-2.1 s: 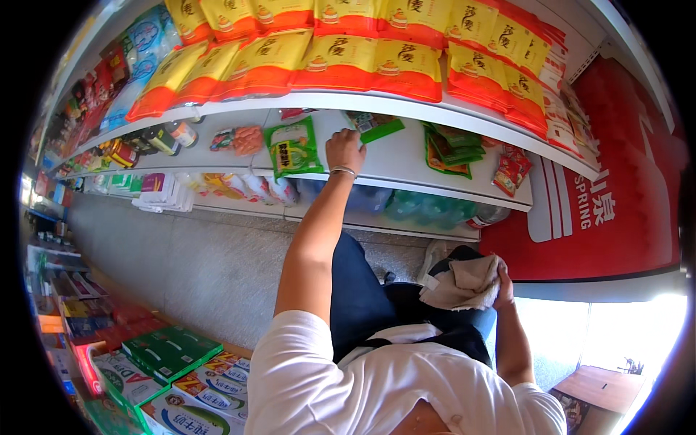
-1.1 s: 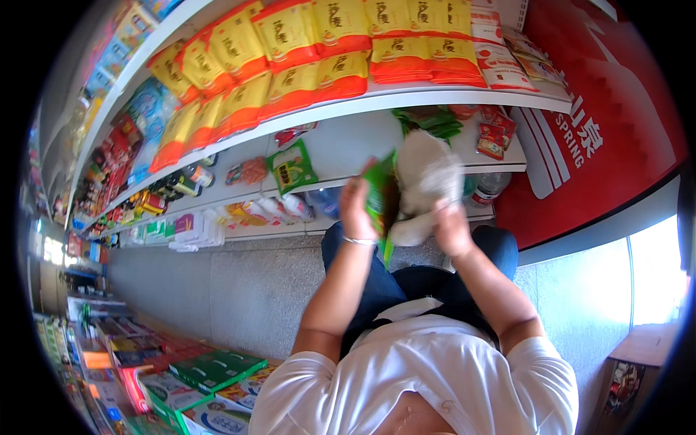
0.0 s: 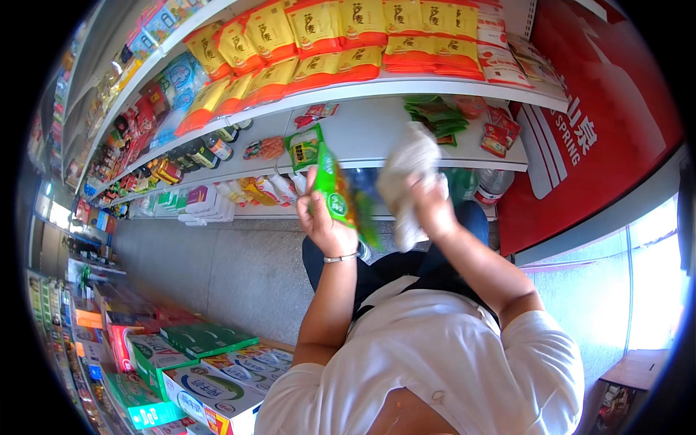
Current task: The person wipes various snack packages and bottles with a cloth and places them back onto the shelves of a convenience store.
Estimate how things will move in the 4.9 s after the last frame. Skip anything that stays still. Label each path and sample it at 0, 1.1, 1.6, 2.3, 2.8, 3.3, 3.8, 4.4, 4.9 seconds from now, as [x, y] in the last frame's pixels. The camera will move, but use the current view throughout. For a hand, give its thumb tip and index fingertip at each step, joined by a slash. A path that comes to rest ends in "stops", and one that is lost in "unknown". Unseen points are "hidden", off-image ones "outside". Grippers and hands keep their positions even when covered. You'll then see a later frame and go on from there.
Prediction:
beige cleaning cloth: [409, 179] [434, 197] [427, 247] [426, 184] [479, 231] [503, 261] [499, 253] [498, 256] [477, 185]
green pickled vegetable packet: [341, 198] [371, 174] [388, 178] [385, 173] [445, 126] stops
small red snack packet: [323, 110] [323, 110] [323, 110] [323, 110] hidden hidden hidden [385, 131] [451, 134]
left hand: [315, 192]/[321, 194] [340, 183]/[342, 170] [401, 238]/[411, 223] [384, 185]/[386, 198] [431, 104]/[430, 104] [364, 104]/[352, 96] [335, 132]/[321, 122] [385, 143]/[396, 134] [429, 144]/[430, 144]
right hand: [409, 188]/[403, 170] [418, 162]/[414, 157] [422, 185]/[411, 171] [418, 182]/[417, 166] [499, 228]/[499, 220] [525, 256]/[524, 249] [519, 242]/[518, 237] [521, 247]/[520, 241] [478, 190]/[482, 181]

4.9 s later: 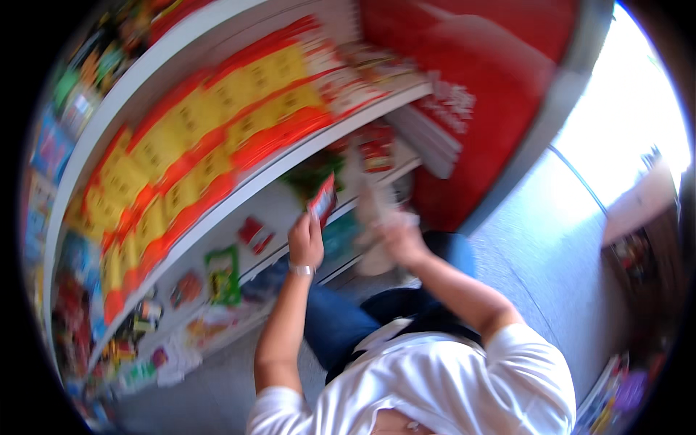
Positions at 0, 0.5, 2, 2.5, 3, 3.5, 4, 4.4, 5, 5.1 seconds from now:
beige cleaning cloth: [375, 223] [380, 262] [411, 257] [420, 253] [418, 256] [396, 256] [384, 252] [369, 249] [361, 279] [370, 285]
small red snack packet: [323, 200] [326, 254] [357, 169] [375, 151] [368, 155] stops
small red and white snack packet: [256, 234] [256, 234] [256, 234] [256, 234] [256, 234] [256, 234] [277, 260] [302, 285] [313, 272] [318, 271]
left hand: [310, 219]/[311, 216] [288, 244]/[297, 228] [344, 171]/[345, 171] [382, 162]/[375, 146] [298, 205]/[281, 196] [274, 267]/[261, 255] [266, 258]/[264, 260] [274, 295]/[277, 296] [290, 298]/[292, 299] [278, 291]/[278, 291]
right hand: [379, 228]/[378, 215] [386, 219]/[366, 219] [427, 234]/[430, 233] [436, 233]/[438, 232] [435, 230]/[434, 223] [405, 228]/[407, 225] [386, 227]/[387, 217] [364, 223]/[361, 217] [336, 266]/[330, 251] [346, 265]/[339, 254]

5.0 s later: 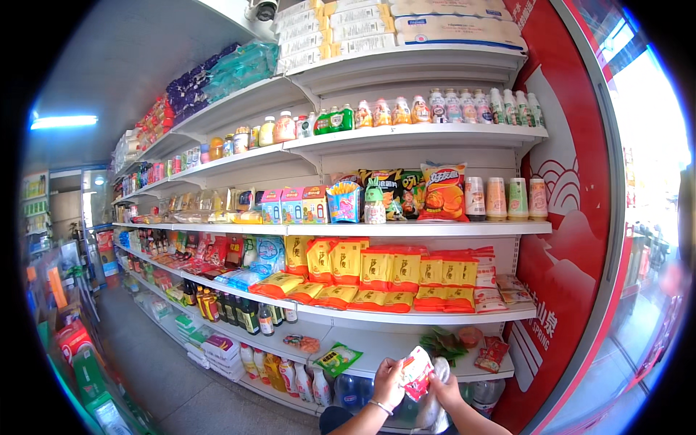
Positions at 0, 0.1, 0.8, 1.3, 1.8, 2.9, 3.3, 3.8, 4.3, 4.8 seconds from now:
beige cleaning cloth: [434, 397] [436, 402] [416, 403] [457, 376] [425, 396] outside [465, 429] [432, 412] [406, 371] [426, 393]
small red and white snack packet: [415, 373] [418, 375] [425, 372] [439, 414] hidden [492, 356] [485, 359] stops
green potato noodle packet: [338, 359] [338, 359] [338, 359] [338, 359] [338, 359] [338, 359] [338, 359] [341, 361] [352, 368] [386, 382]
left hand: [401, 363]/[400, 366] [397, 358]/[396, 360] [412, 375]/[429, 375] [435, 399]/[439, 397] [418, 395]/[429, 395] [481, 366]/[485, 354] [349, 375]/[345, 377] [338, 365]/[337, 372] [348, 377]/[344, 371] [377, 395]/[371, 377]
right hand: [429, 377]/[432, 372] [435, 379]/[435, 375] [417, 392]/[424, 372] [464, 355]/[460, 354] [413, 396]/[420, 383] [503, 422]/[501, 428] [487, 409]/[485, 413] [441, 402]/[446, 403] [414, 370]/[410, 368] [418, 368]/[416, 374]

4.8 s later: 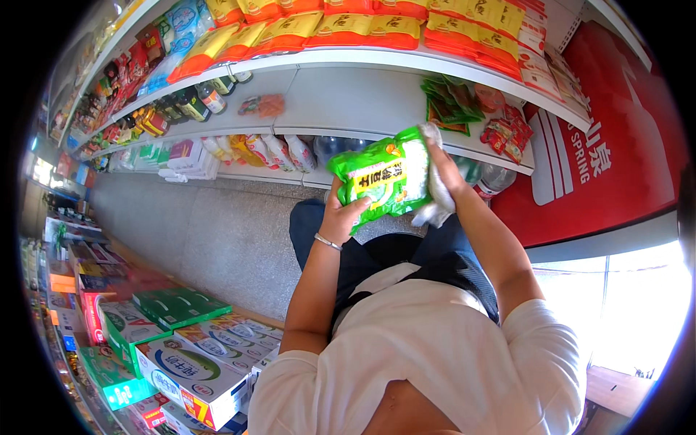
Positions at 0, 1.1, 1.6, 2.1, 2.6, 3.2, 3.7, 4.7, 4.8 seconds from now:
beige cleaning cloth: [437, 185] [432, 202] [454, 183] [414, 164] [367, 78] [296, 79] [298, 133] [368, 138] [349, 164]
green potato noodle packet: [383, 179] [387, 196] [401, 131] [413, 113] stops
mini sausage pack: [271, 105] [271, 105] [271, 105] [271, 105] [271, 105] [271, 106] [230, 152] hidden hidden
left hand: [370, 199]/[358, 166] [367, 182]/[391, 172] [391, 129]/[390, 125] [365, 126]/[361, 117] [286, 136]/[274, 134] [275, 107]/[262, 114] [236, 162]/[230, 165] [316, 170]/[335, 150] [316, 175]/[333, 155]
right hand: [428, 145]/[423, 149] [415, 175]/[410, 174] [465, 168]/[465, 161] [417, 120]/[415, 122] [355, 85]/[361, 68] [288, 95]/[281, 87] [299, 150]/[286, 148] [366, 185]/[362, 155] [344, 209]/[334, 171]

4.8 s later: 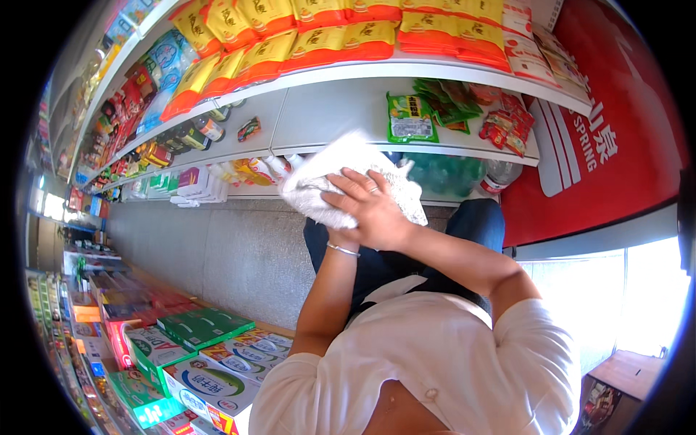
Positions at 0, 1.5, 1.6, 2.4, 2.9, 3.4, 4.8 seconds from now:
beige cleaning cloth: [343, 185] [375, 216] [370, 214] [307, 181] [293, 201] [387, 186] [294, 120]
mini sausage pack: [249, 128] [253, 124] [253, 122] [307, 224] [311, 238] [346, 184] [324, 112]
left hand: [316, 195]/[332, 173] [265, 127]/[252, 120] [265, 125]/[252, 119] [291, 233]/[292, 212] [284, 241]/[301, 206] [320, 187]/[337, 166] [350, 202]/[349, 195]
right hand: [343, 229]/[328, 194] [368, 193]/[368, 201] [362, 191]/[362, 198] [305, 152]/[304, 160] [303, 209]/[298, 192] [386, 164]/[382, 163] [286, 132]/[290, 114]

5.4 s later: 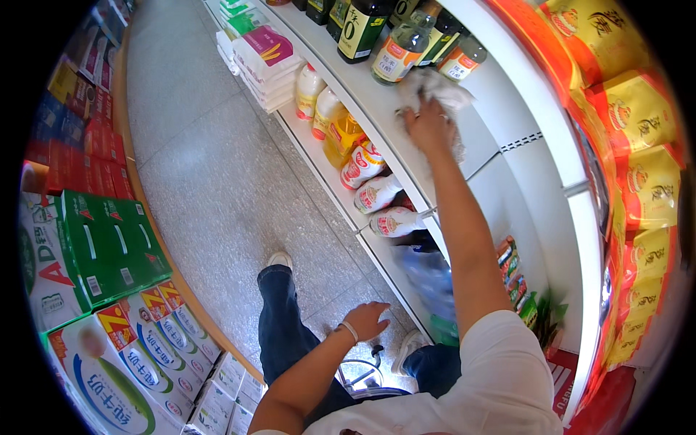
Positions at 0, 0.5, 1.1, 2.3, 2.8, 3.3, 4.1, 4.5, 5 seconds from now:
beige cleaning cloth: [435, 107] [445, 193] [463, 211] [461, 250] [463, 251] [457, 266] [425, 192] [389, 49] [387, 100]
clear vinegar bottle with orange label: [400, 51] [400, 51] [400, 51] [400, 51] [400, 51] [400, 51] [400, 51] [388, 55] [378, 109]
left hand: [388, 322]/[388, 305] [381, 389]/[368, 389] [332, 329]/[317, 323] [267, 240]/[263, 239] [274, 242]/[264, 235] [260, 267]/[257, 252] [271, 170]/[275, 167] [249, 153]/[253, 153] [292, 106]/[308, 127]
right hand: [410, 110]/[424, 95] [443, 220]/[444, 191] [442, 232]/[457, 209] [449, 260]/[466, 243] [450, 256]/[465, 246] [443, 272]/[457, 257] [471, 182]/[462, 180] [420, 22]/[433, 26] [432, 87]/[458, 86]

